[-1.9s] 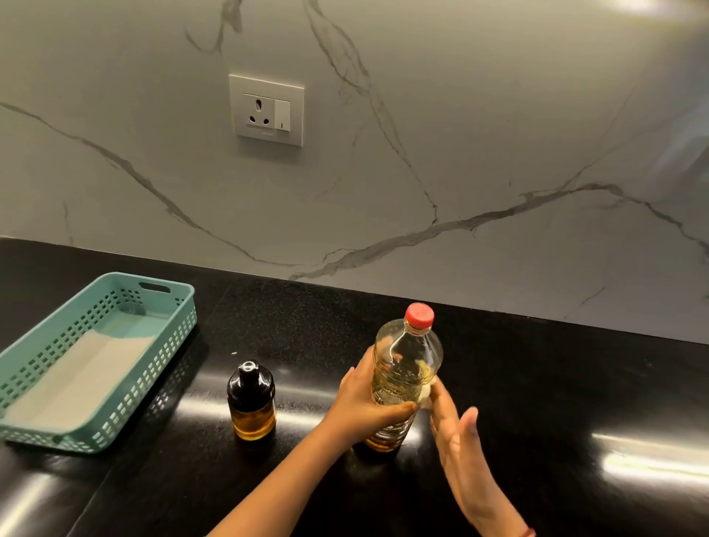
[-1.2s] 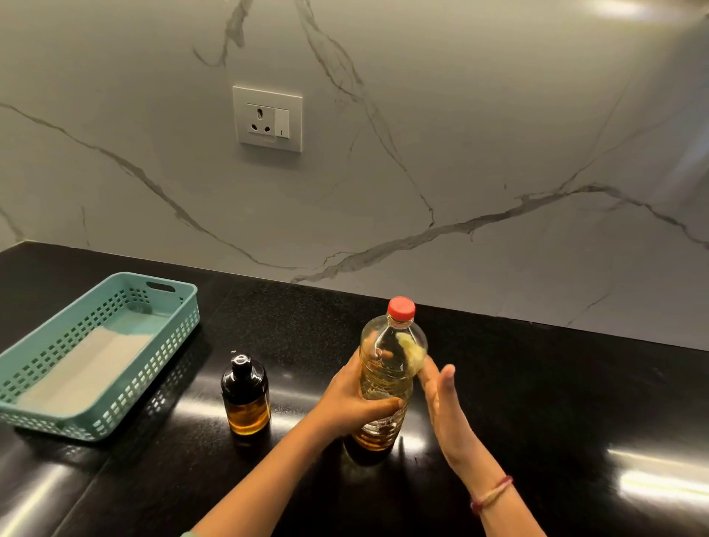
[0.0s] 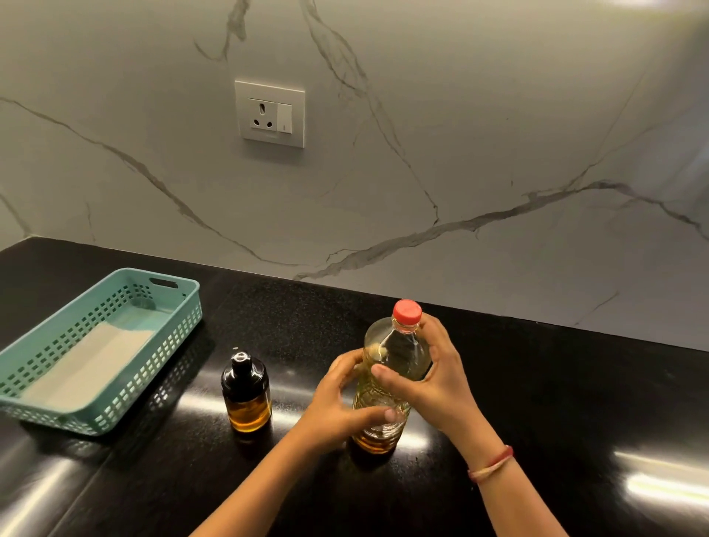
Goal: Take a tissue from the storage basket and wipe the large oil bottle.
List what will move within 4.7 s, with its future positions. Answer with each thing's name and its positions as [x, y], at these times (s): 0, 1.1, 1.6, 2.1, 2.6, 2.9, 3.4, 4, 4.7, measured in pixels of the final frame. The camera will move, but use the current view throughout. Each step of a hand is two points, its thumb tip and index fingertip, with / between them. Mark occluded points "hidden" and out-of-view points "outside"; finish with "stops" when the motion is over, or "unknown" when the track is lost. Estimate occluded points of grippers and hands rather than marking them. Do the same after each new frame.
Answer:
small crumpled tissue: hidden [366, 360] [375, 381] [384, 342] [393, 343] [369, 374] [364, 359] [352, 398] [393, 403]
left hand: [402, 419]/[382, 351] [363, 379]/[374, 358] [385, 402]/[382, 376] [356, 331]/[398, 345] [380, 325]/[406, 346] [381, 390]/[378, 366] [366, 372]/[365, 351] [363, 408]/[351, 396] [410, 440]/[367, 350]
right hand: [373, 366]/[394, 314] [374, 366]/[397, 320] [376, 364]/[396, 315] [374, 363]/[397, 315] [373, 364]/[398, 315] [376, 363]/[399, 317] [374, 364]/[396, 317] [432, 373]/[465, 319] [377, 415]/[403, 422]

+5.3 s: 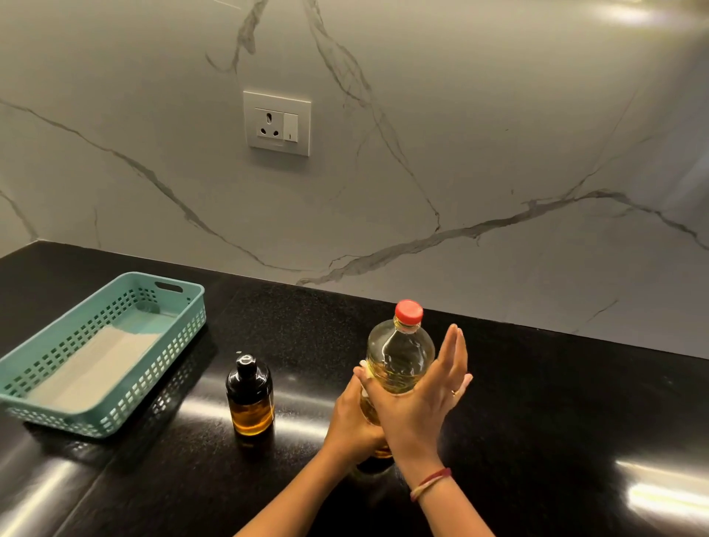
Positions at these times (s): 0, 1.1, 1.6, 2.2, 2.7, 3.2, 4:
small crumpled tissue: [364, 369] [422, 385] [421, 390] [417, 396] [418, 392] [418, 389] [405, 402]
left hand: [412, 417]/[388, 372] [410, 426]/[390, 374] [407, 428]/[389, 375] [402, 428]/[389, 374] [404, 430]/[388, 376] [402, 428]/[387, 376] [397, 431]/[388, 377]
right hand: [356, 365]/[455, 320] [422, 387]/[420, 373] [419, 392]/[416, 373] [417, 395]/[411, 382] [421, 390]/[414, 374] [420, 386]/[415, 371] [409, 410]/[394, 400]

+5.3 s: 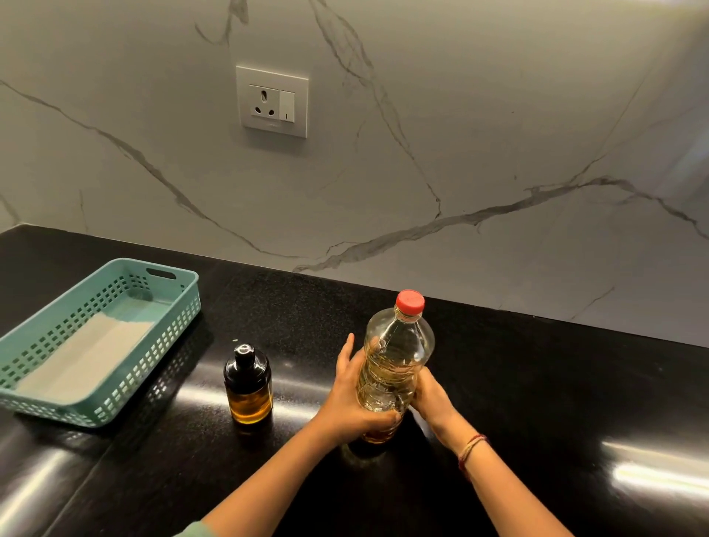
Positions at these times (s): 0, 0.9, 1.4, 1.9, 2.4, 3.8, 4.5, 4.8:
left hand: [407, 416]/[387, 338] [403, 415]/[365, 332] [402, 414]/[365, 335] [404, 414]/[363, 333] [400, 415]/[380, 352] [389, 407]/[373, 372] [385, 380]/[372, 345] [384, 405]/[362, 364]
right hand: [404, 370]/[391, 374] [417, 312]/[382, 331] [425, 304]/[377, 318] [405, 316]/[380, 327] [395, 337]/[377, 334] [374, 333]/[382, 302] stops

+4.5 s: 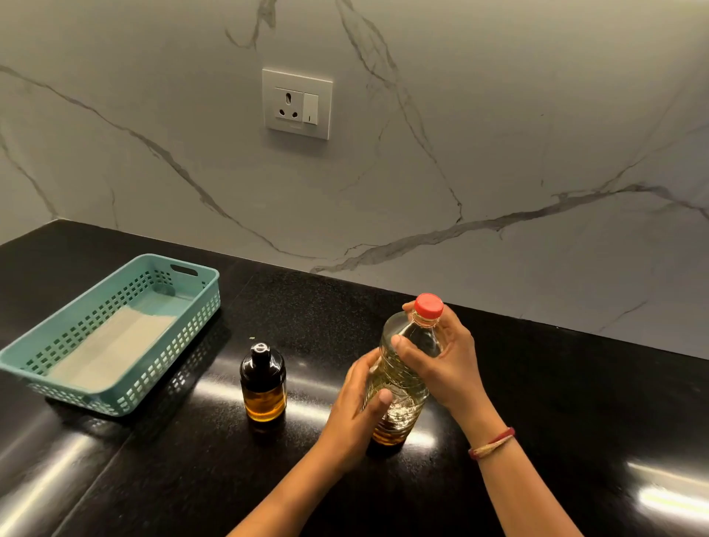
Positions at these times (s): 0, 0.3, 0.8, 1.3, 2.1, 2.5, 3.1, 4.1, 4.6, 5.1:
small crumpled tissue: hidden hidden [373, 366] [379, 370] [375, 374] [374, 375] [380, 374] [384, 424] [389, 428] [399, 394]
left hand: [400, 386]/[387, 349] [398, 412]/[377, 368] [416, 400]/[372, 355] [426, 406]/[378, 360] [374, 420]/[368, 394] [375, 385]/[371, 368] [382, 388]/[382, 373] [389, 423]/[384, 417] [391, 427]/[392, 420] [397, 399]/[397, 392]

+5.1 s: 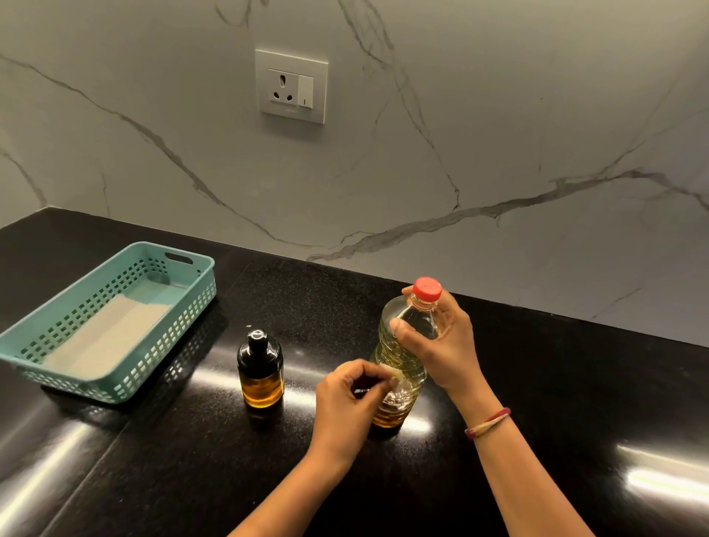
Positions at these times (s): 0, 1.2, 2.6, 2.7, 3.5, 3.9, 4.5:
small crumpled tissue: [395, 379] [365, 405] [433, 430] [432, 420] [408, 380] [402, 384] [378, 432]
left hand: [394, 384]/[394, 377] [363, 420]/[360, 416] [381, 400]/[372, 378] [394, 368]/[368, 314] [409, 370]/[413, 330] [412, 370]/[411, 333] [417, 377]/[416, 336]
right hand: [392, 320]/[401, 292] [442, 323]/[461, 267] [421, 428]/[409, 419] [423, 414]/[409, 417] [411, 396]/[412, 378] [401, 402]/[400, 390] [383, 438]/[382, 437]

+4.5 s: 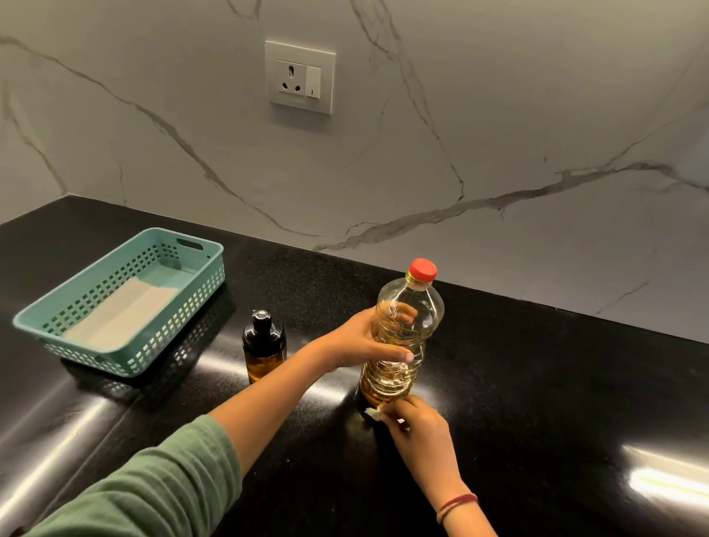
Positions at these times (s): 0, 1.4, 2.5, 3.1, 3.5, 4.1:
small crumpled tissue: [377, 413] hidden hidden hidden [484, 275] [411, 358]
right hand: [380, 419]/[380, 417] [423, 280]/[407, 254] [421, 284]/[405, 253] [414, 278]/[412, 260] [464, 239]/[445, 258] [413, 369]/[416, 355]

